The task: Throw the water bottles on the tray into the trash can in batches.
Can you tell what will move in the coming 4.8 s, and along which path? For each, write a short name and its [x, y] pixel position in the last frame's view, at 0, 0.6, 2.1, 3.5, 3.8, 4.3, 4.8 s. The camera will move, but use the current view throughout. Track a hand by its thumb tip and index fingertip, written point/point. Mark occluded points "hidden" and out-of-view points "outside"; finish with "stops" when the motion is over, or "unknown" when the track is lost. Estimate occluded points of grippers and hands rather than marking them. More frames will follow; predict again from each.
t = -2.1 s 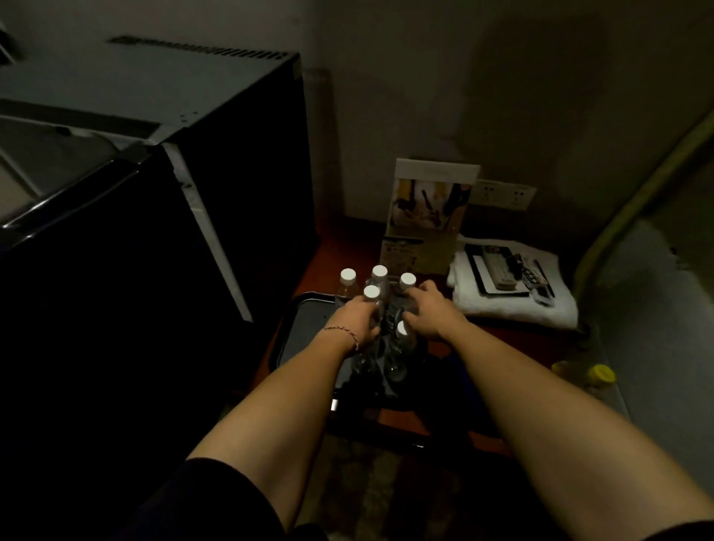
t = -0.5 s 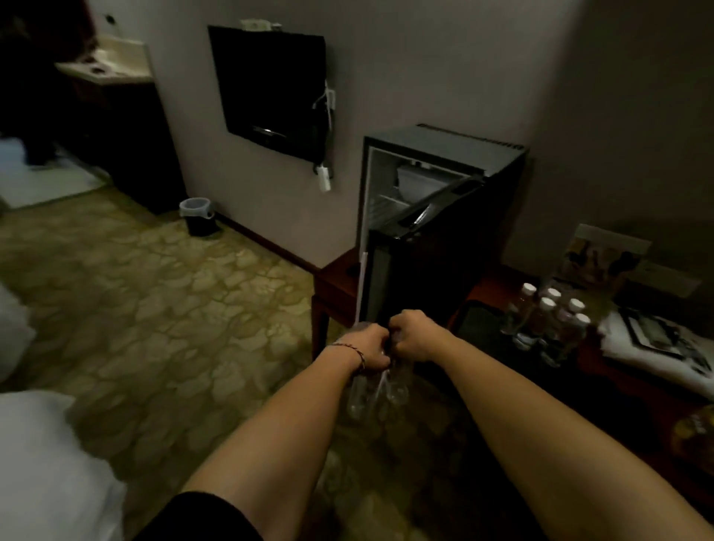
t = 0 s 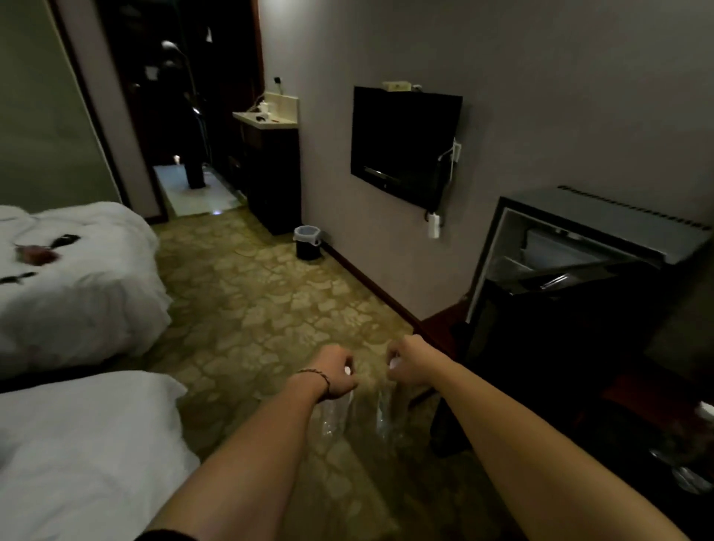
clear water bottle with white cap: [336, 412] [291, 276] [279, 173] [300, 220] [302, 230] [304, 220] [304, 220]
clear water bottle with white cap: [388, 406] [334, 269] [299, 173] [306, 219] [306, 229] [309, 220] [309, 220]
left hand: [357, 377]/[353, 377] [299, 258]/[297, 261] [283, 167]/[282, 167] [302, 216]/[303, 216] [303, 226]/[303, 227] [303, 199]/[302, 200] [312, 156]/[310, 158]
right hand: [391, 368]/[390, 368] [328, 251]/[328, 253] [299, 168]/[299, 169] [307, 215]/[308, 215] [307, 224]/[307, 225] [307, 202]/[309, 202] [313, 160]/[316, 160]

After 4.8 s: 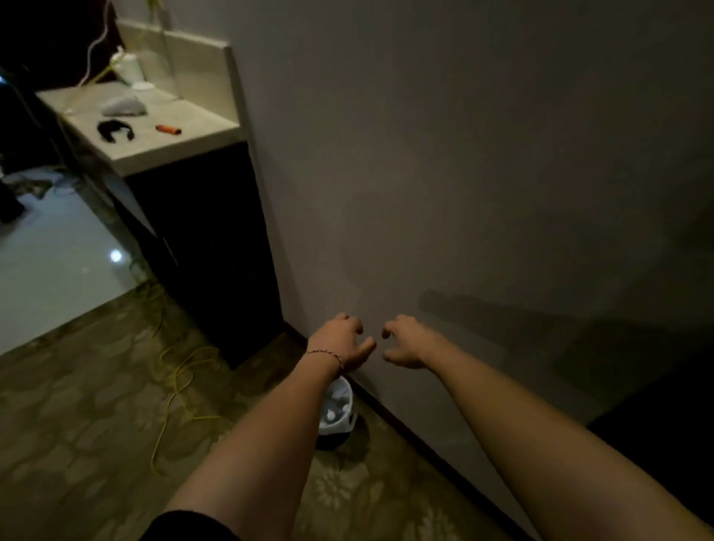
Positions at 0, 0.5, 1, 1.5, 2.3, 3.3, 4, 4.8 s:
left hand: [374, 335]/[360, 329] outside unknown
right hand: [382, 352]/[385, 331] outside unknown

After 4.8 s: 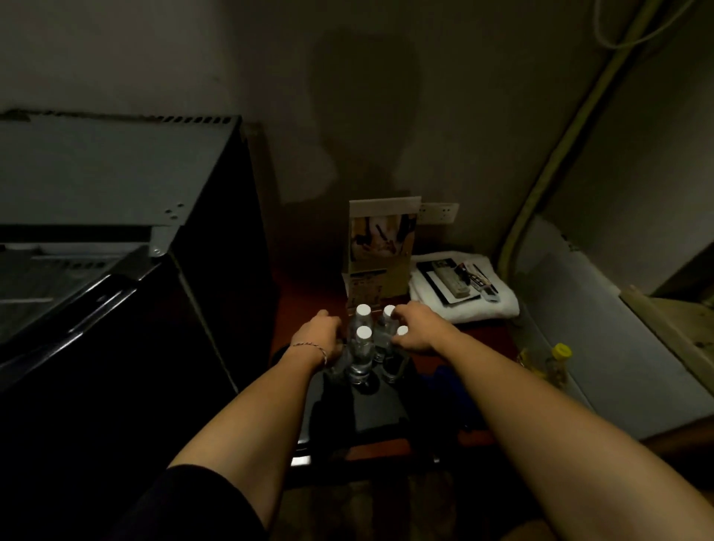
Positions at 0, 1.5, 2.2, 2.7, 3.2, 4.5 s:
clear water bottle with white cap: [332, 359] hidden hidden outside outside outside

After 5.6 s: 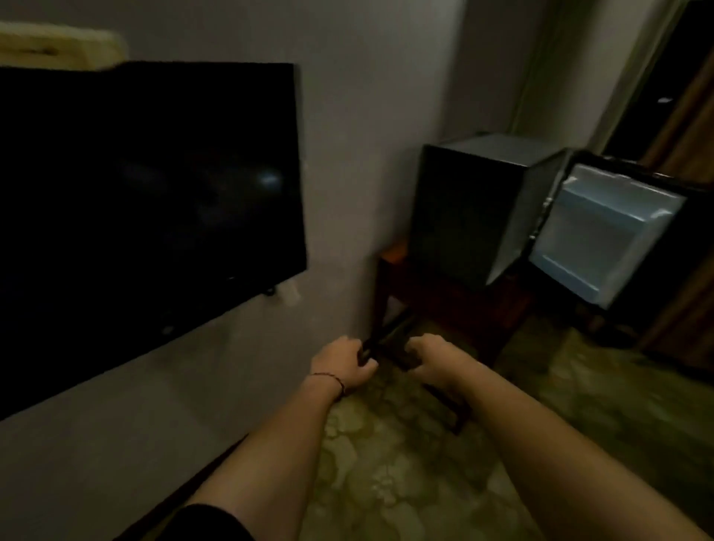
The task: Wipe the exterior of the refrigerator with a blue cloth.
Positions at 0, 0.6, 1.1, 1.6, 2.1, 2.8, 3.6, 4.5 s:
blue cloth: hidden hidden hidden [580, 221] [580, 221] [580, 221] [562, 227] [622, 199]
left hand: [376, 360]/[361, 362] outside/[704, 330] outside outside/[700, 238] [650, 218]/[630, 219] [621, 216]/[600, 217] [578, 222]/[563, 226] [626, 207]/[606, 209]
right hand: [408, 374]/[404, 350] outside outside outside [666, 219]/[651, 211] [621, 218]/[612, 213] [570, 229]/[557, 220] [628, 193]/[618, 186]

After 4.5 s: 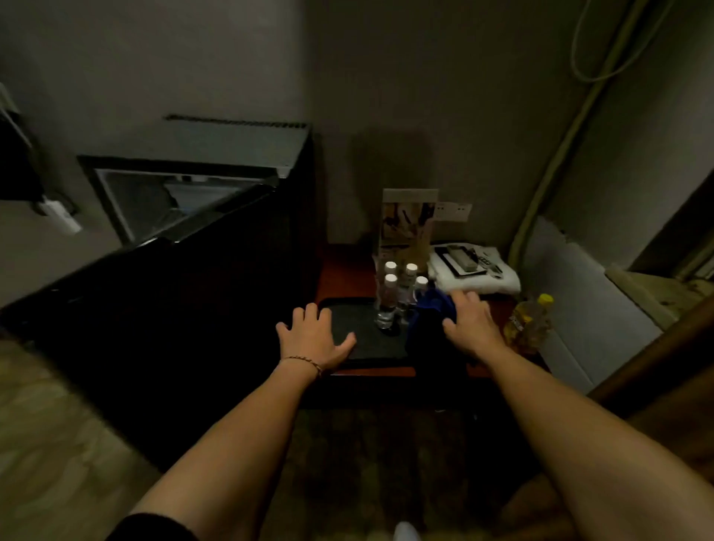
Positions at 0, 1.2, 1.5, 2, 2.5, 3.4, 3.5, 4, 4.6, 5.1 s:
blue cloth: [433, 326] [211, 159] [183, 142] [154, 139] [164, 134] [193, 140] [187, 139] [194, 125] [234, 138] [153, 139]
black mini fridge door: [167, 323] [224, 277] [226, 275] [208, 253] stops
left hand: [354, 331]/[327, 313] [123, 171]/[102, 163] [102, 140]/[88, 140] [125, 154]/[116, 137] [128, 159]/[120, 135] [144, 148]/[123, 129] [144, 148]/[124, 129] [148, 150]/[126, 127] [138, 132]/[126, 129] [111, 104]/[97, 102]
right hand: [444, 319]/[447, 297] [201, 110]/[199, 92] [158, 115]/[157, 80] [129, 147]/[130, 120] [133, 132]/[136, 113] [162, 140]/[173, 124] [156, 139]/[163, 124] [166, 114]/[183, 106] [207, 135]/[224, 124] [110, 144]/[114, 130]

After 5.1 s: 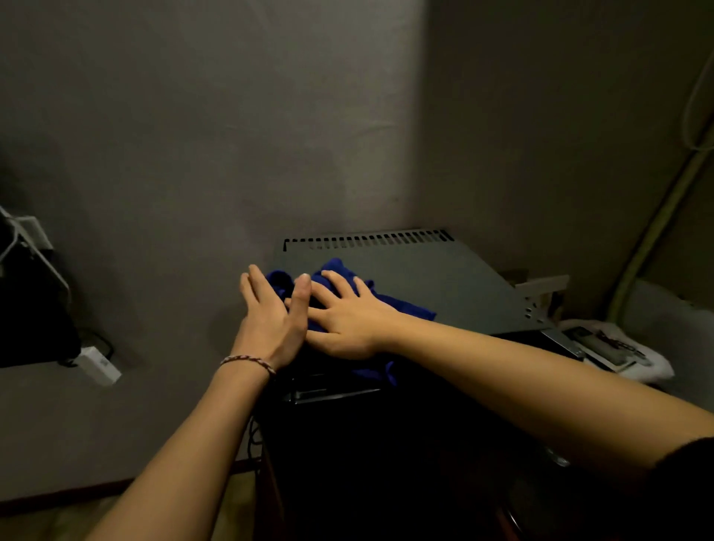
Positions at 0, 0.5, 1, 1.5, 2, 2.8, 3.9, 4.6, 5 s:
blue cloth: [344, 307] [432, 306] [431, 308] [457, 276] [453, 251] [509, 288] [533, 298] [462, 252] [512, 282]
left hand: [308, 277]/[255, 263] [341, 305]/[316, 278] [365, 309]/[331, 279] [404, 292]/[369, 267] [441, 262]/[409, 246] [454, 269]/[433, 262] [455, 270]/[426, 262] [464, 267]/[428, 257] [465, 269]/[428, 257]
right hand: [297, 330]/[284, 299] [403, 315]/[393, 282] [410, 325]/[404, 291] [432, 276]/[428, 252] [444, 249]/[437, 231] [493, 268]/[489, 270] [536, 289]/[501, 264] [454, 233]/[450, 222] [515, 274]/[493, 253]

